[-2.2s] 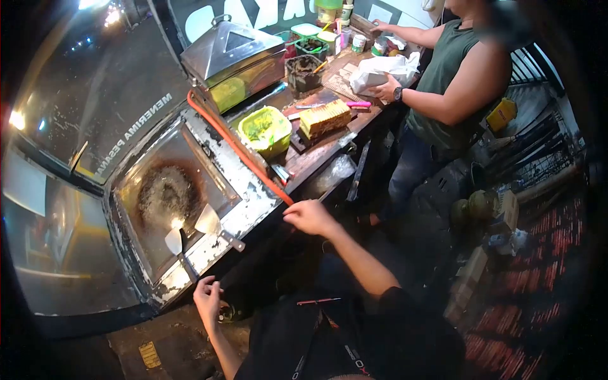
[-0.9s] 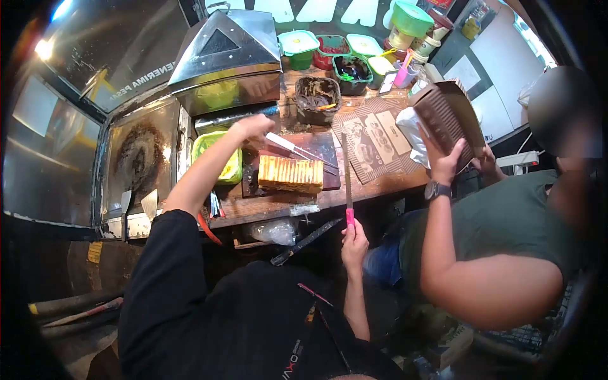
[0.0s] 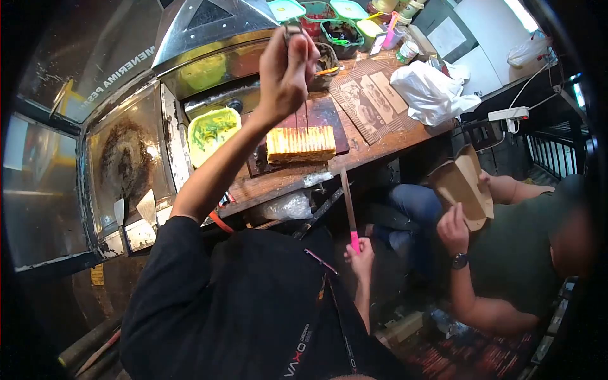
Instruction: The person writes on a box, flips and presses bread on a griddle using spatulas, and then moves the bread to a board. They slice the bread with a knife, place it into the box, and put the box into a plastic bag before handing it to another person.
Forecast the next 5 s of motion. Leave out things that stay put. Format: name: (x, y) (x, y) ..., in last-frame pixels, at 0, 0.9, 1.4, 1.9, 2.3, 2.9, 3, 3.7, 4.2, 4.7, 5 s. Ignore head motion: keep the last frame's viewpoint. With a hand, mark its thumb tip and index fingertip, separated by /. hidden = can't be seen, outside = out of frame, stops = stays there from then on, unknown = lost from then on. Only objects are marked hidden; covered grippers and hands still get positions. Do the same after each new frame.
pink-handled knife: (351, 217) (327, 186) (314, 181) (308, 171) (323, 168) (349, 175) (344, 171) (380, 175) (368, 186) (351, 185) (355, 189)
two-pronged metal fork: (299, 85) (304, 98) (304, 106) (304, 105) (306, 109) (312, 107) (313, 104) (314, 107) (311, 106) (322, 119) (336, 99)
left hand: (299, 37)/(308, 50) (307, 67)/(316, 83) (309, 72)/(310, 90) (310, 69)/(310, 88) (315, 71)/(315, 90) (323, 69)/(319, 86) (325, 69)/(321, 86) (325, 73)/(324, 92) (316, 75)/(317, 95) (334, 102)/(334, 112) (345, 74)/(343, 91)
right hand: (348, 247)/(354, 241) (349, 206)/(352, 195) (338, 196)/(339, 187) (328, 178)/(327, 171) (345, 176)/(345, 169) (371, 184)/(374, 178) (365, 181)/(366, 175) (395, 188)/(397, 183) (388, 204)/(392, 197) (350, 209)/(351, 198) (354, 229)/(354, 216)

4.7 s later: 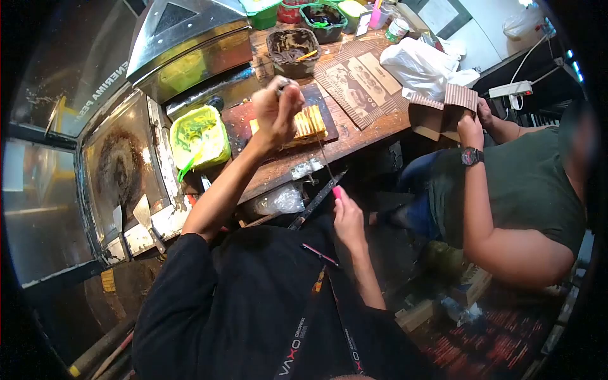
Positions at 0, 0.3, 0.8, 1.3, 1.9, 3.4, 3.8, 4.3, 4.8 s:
pink-handled knife: (332, 176) (330, 184) (313, 137) (315, 151) (334, 198) (300, 148) (302, 162) (320, 177) (296, 161)
two-pronged metal fork: (286, 106) (308, 83) (317, 95) (312, 95) (317, 106) (304, 104) (305, 105) (301, 101) (283, 98)
left hand: (292, 86)/(297, 98) (313, 54)/(314, 74) (328, 76)/(324, 90) (318, 72)/(318, 90) (327, 90)/(325, 102) (313, 82)/(310, 95) (315, 87)/(315, 102) (300, 65)/(308, 85) (289, 76)/(289, 95)
right hand: (340, 200)/(340, 188) (343, 222)/(343, 208) (318, 154)/(319, 147) (320, 167)/(321, 158) (342, 224)/(344, 210) (303, 164)/(305, 156) (306, 184)/(308, 172) (326, 207)/(330, 194) (301, 186)/(304, 178)

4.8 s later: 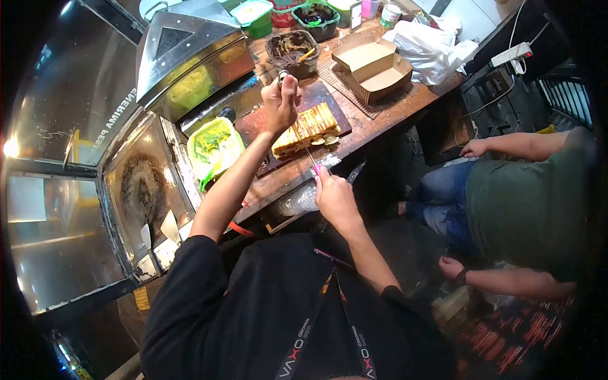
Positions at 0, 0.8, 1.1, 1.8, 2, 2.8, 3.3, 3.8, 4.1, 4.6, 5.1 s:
pink-handled knife: (311, 157) (310, 162) (304, 153) (325, 175) (308, 176) (290, 151) (290, 153) (369, 158) (353, 164) (320, 114) (370, 127)
two-pronged metal fork: (287, 97) (290, 101) (290, 107) (261, 92) (267, 105) (274, 106) (274, 111) (276, 109) (275, 99) (261, 87) (253, 93)
left hand: (288, 76)/(293, 94) (292, 80)/(298, 95) (295, 86)/(299, 100) (232, 47)/(256, 65) (261, 76)/(270, 93) (274, 83)/(280, 97) (277, 90)/(282, 104) (273, 88)/(282, 103) (268, 83)/(276, 101) (249, 84)/(272, 90) (238, 76)/(251, 87)
right hand: (319, 180)/(322, 173) (320, 186)/(321, 179) (310, 176)/(310, 164) (337, 213)/(342, 197) (326, 215)/(329, 199) (296, 169)/(297, 164) (297, 171)/(298, 159) (378, 192)/(378, 182) (367, 189)/(365, 181) (354, 127)/(346, 115) (397, 135)/(394, 129)

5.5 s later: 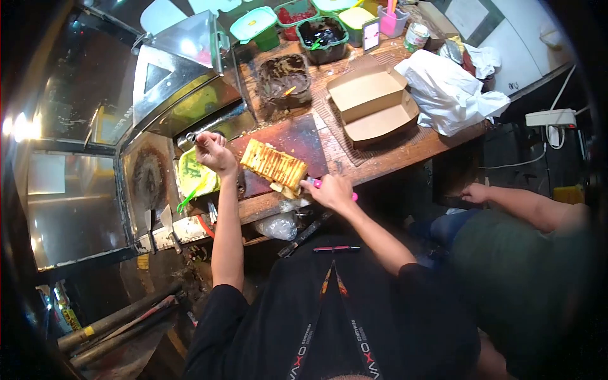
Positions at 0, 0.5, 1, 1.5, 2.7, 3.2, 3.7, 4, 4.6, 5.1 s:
pink-handled knife: (308, 180) (415, 140) (407, 113) (391, 122) (297, 154) stops
two-pronged metal fork: (215, 147) (270, 106) (312, 121) (359, 125) (273, 161) stops
toasted bread loaf: (274, 165) (366, 127) (371, 116) (356, 115) (358, 122) (360, 124) hidden hidden hidden hidden
brown cardboard food box: (372, 103) (372, 103) (372, 103) (372, 103) (372, 103) (357, 110) (375, 136) (373, 133) (370, 132) (362, 127)
white marker pen: hidden hidden hidden hidden hidden (411, 121) (411, 121) (411, 121) (411, 121) (426, 130)
left hand: (198, 134)/(212, 140) (243, 94)/(268, 103) (305, 106)/(312, 112) (374, 117)/(371, 117) (253, 159)/(248, 157) (311, 110)/(319, 105) (319, 121)/(326, 118) (341, 131)/(333, 127) (370, 134)/(362, 110) (367, 142)/(374, 128)
right hand: (304, 184)/(326, 191) (410, 142)/(429, 145) (406, 114)/(434, 111) (401, 127)/(415, 120) (346, 156)/(345, 150) (397, 100)/(396, 85) (420, 146)/(409, 129) (414, 148)/(406, 133) (403, 133)/(402, 126) (418, 141)/(417, 148)

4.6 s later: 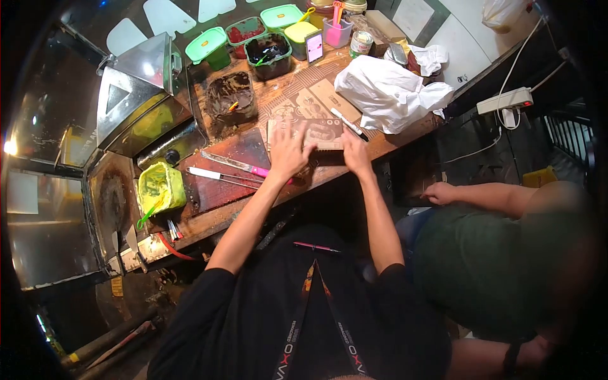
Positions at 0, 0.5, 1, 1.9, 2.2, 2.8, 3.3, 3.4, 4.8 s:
brown cardboard food box: (310, 138) (302, 134) (302, 134) (302, 134) (299, 122) stops
white marker pen: (349, 123) (362, 128) (337, 136) (343, 126) (340, 124) (334, 112) (335, 114) (337, 112) (361, 139)
left hand: (310, 140)/(300, 118) (309, 148)/(315, 134) (322, 153)/(320, 153) (311, 150)/(303, 121) (312, 136)/(297, 114) (312, 136)/(296, 111) (312, 136)/(295, 111) (312, 136)/(296, 111) (312, 146)/(312, 135)
right hand: (345, 136)/(344, 131) (358, 141)/(359, 148) (334, 127)/(327, 145) (325, 125)/(325, 127) (320, 124)/(321, 125) (316, 118)/(320, 121) (318, 121)/(323, 122) (319, 119)/(324, 120) (345, 126)/(338, 136)

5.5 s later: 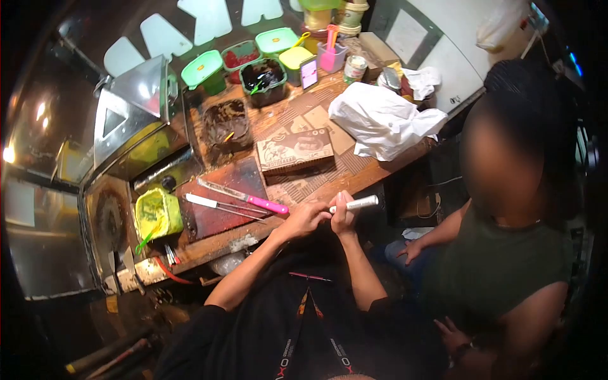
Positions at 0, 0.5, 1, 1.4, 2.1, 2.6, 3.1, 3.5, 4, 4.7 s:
brown cardboard food box: (295, 152) (297, 152) (293, 153) (359, 186) (427, 78) (411, 125) (396, 116) (394, 117) (395, 114) (404, 117)
white marker pen: (352, 205) (346, 149) (350, 153) stops
white plastic bag: (384, 121) (384, 121) (384, 121) (384, 121) (377, 123) (374, 125) (379, 127) (374, 128) (378, 125) (379, 116)
left hand: (327, 219)/(327, 211) (271, 164)/(255, 155) (270, 164)/(267, 155) (330, 155)/(330, 147) (394, 74)/(400, 74) (372, 73)/(376, 67) (404, 83)/(407, 82) (412, 112)/(399, 92) (413, 130)/(397, 96) (413, 133)/(405, 97)
right hand: (339, 194)/(337, 205) (346, 148)/(351, 148) (317, 147)/(326, 136) (388, 212)/(380, 192) (458, 112)/(447, 98) (443, 144)/(435, 134) (425, 121)/(417, 117) (433, 127)/(443, 138) (427, 129)/(427, 131) (437, 128)/(432, 133)

